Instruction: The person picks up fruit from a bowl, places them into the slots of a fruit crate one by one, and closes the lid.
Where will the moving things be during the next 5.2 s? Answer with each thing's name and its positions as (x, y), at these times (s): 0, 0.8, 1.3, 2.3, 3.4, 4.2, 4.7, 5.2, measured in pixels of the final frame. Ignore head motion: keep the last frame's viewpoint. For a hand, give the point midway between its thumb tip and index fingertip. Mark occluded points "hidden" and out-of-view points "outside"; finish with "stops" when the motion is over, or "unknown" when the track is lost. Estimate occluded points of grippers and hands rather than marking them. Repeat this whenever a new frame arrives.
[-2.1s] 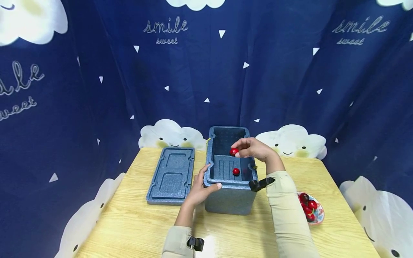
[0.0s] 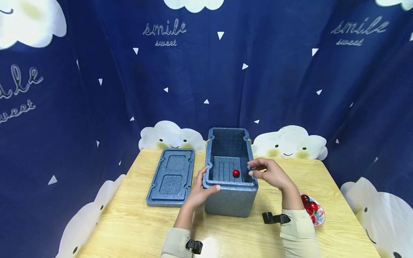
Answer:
right hand: (251, 169) (273, 185) (286, 197) (302, 202) (299, 201) (300, 202) (299, 199) (295, 193)

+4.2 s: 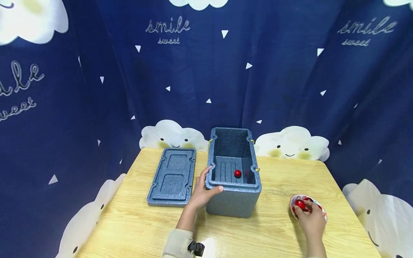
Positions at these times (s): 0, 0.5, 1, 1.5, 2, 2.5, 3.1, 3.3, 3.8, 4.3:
red cherry: (300, 204) (299, 201) (296, 194) (287, 185) (284, 174) (277, 166) (266, 159) (263, 158) (255, 157) (246, 157)
right hand: (302, 204) (301, 201) (298, 194) (290, 184) (285, 173) (278, 165) (267, 157) (263, 156) (254, 156) (247, 156)

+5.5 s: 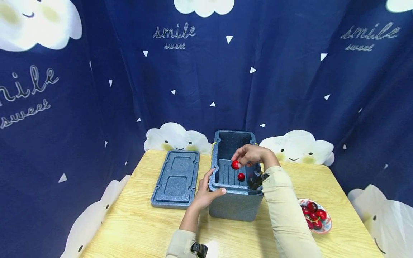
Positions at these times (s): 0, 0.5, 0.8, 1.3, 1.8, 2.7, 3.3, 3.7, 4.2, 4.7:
red cherry: (236, 165) (231, 183) stops
right hand: (238, 164) (238, 165) (243, 168) (250, 169) (263, 173) (285, 190) (305, 199) (312, 204) (318, 210) (320, 209)

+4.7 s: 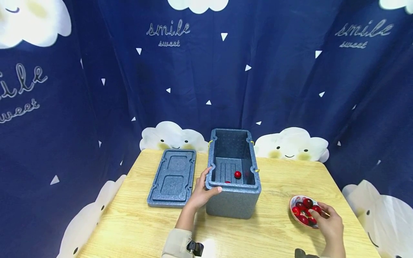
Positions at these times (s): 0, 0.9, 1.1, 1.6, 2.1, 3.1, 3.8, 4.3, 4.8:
dark red cherry: (308, 203) (304, 201) (303, 201) (306, 203) (304, 206) (293, 199) (288, 189) (282, 178) (274, 170)
right hand: (315, 206) (307, 206) (306, 208) (310, 208) (307, 205) (294, 198) (290, 187) (285, 177) (276, 169)

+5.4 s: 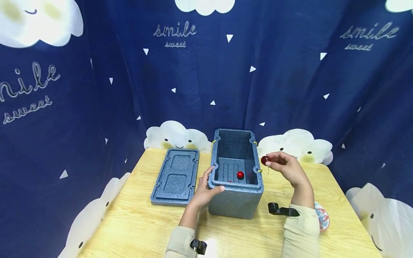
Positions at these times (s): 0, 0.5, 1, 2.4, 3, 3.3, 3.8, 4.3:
dark red cherry: (265, 161) (256, 157) (247, 158) (231, 166) hidden hidden hidden hidden
right hand: (268, 160) (258, 157) (250, 157) (233, 165) (249, 166) (260, 171) (273, 181) (290, 192)

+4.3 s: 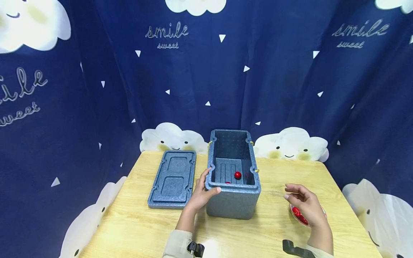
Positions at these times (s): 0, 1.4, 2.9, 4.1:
right hand: (287, 191) (307, 206) (306, 200) (308, 201)

